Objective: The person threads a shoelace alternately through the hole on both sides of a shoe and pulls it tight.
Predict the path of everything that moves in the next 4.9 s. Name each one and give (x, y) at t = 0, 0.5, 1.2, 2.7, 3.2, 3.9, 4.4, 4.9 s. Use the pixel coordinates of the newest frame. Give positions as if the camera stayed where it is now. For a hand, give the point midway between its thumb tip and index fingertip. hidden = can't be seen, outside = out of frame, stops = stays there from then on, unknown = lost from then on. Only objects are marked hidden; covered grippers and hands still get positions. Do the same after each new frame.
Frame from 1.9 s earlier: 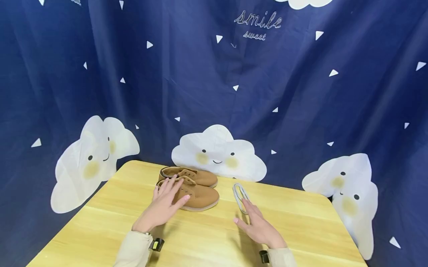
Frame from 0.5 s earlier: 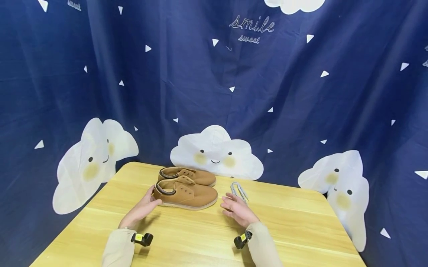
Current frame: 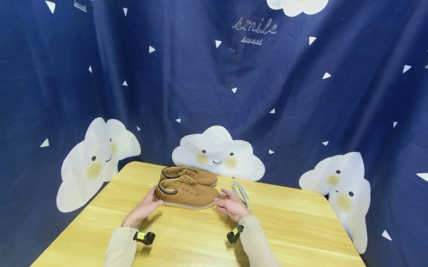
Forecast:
brown leather shoe: (187, 195) (189, 198) (200, 209) (222, 221) (222, 224) stops
left hand: (158, 195) (160, 198) (172, 208) (193, 221) (192, 223) stops
right hand: (217, 196) (218, 201) (223, 213) (248, 229) (249, 232) (253, 218) (250, 207) (247, 208)

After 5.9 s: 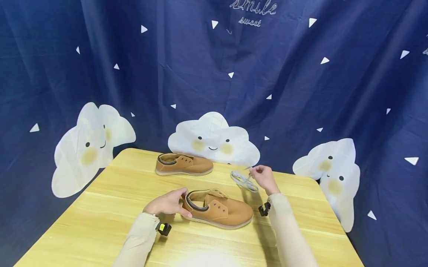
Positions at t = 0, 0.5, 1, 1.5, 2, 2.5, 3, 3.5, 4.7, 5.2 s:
gray shoelace: (247, 179) (251, 162) (251, 137) (242, 154) (225, 190) (228, 196) (233, 201) (224, 209) (228, 236) (229, 236)
left hand: (188, 210) (188, 210) (189, 208) (191, 188) (217, 197) (211, 206) (207, 204) (215, 213) stops
right hand: (251, 172) (251, 149) (253, 136) (244, 156) (226, 192) (236, 197) (243, 205) (222, 215) (227, 220) (230, 222)

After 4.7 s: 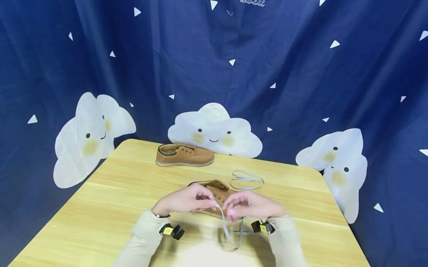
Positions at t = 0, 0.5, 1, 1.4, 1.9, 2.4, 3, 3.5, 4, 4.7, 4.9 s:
gray shoelace: (227, 230) (228, 230) (223, 242) (226, 237) (225, 237) (223, 237) (221, 239) (220, 234) (221, 224) stops
left hand: (213, 208) (212, 207) (218, 215) (218, 196) (223, 196) (223, 197) (223, 197) (225, 192) (222, 186) stops
right hand: (227, 214) (229, 215) (220, 218) (226, 213) (224, 214) (221, 211) (222, 213) (224, 197) (229, 183) (226, 198) (226, 196)

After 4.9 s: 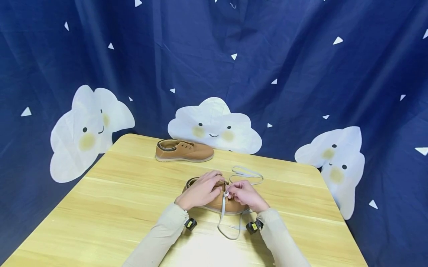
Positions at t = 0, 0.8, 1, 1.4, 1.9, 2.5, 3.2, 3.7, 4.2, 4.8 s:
gray shoelace: (221, 221) (221, 221) (221, 221) (220, 221) (221, 217) (222, 208) (225, 200) (225, 198) stops
left hand: (222, 185) (223, 191) (223, 191) (222, 191) (219, 191) (217, 189) (216, 194) stops
right hand: (226, 193) (228, 183) (224, 182) (225, 179) (226, 171) (230, 162) (239, 148) (252, 145) (263, 157) (262, 170)

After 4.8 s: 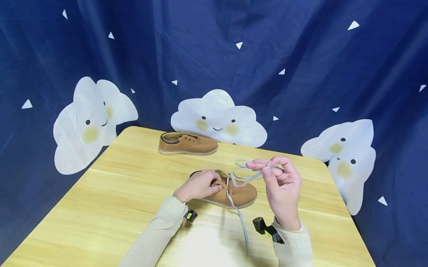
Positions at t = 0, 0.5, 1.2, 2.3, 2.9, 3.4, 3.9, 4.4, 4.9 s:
gray shoelace: (229, 194) (229, 195) (230, 198) (232, 204) (241, 221) (240, 218) (239, 215) (241, 221) (234, 211)
right hand: (266, 167) (253, 182) (234, 180) (225, 191) (228, 192) (225, 193) stops

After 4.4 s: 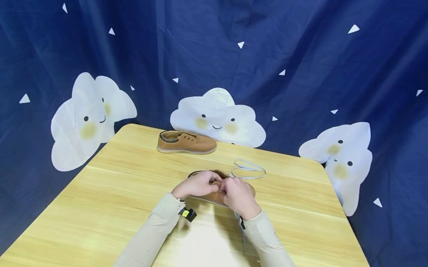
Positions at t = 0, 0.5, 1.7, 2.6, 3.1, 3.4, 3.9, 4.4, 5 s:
gray shoelace: (239, 220) (233, 210) (225, 190) (226, 188) (226, 186) (226, 187) (226, 188) (227, 192) (227, 192)
left hand: (219, 186) (220, 184) (211, 153) (205, 147) (189, 140) (183, 158) (197, 164) (222, 186) (221, 189)
right hand: (225, 195) (222, 194) (235, 194) (235, 193) (236, 193) (236, 193) (228, 172) (227, 174) (226, 185)

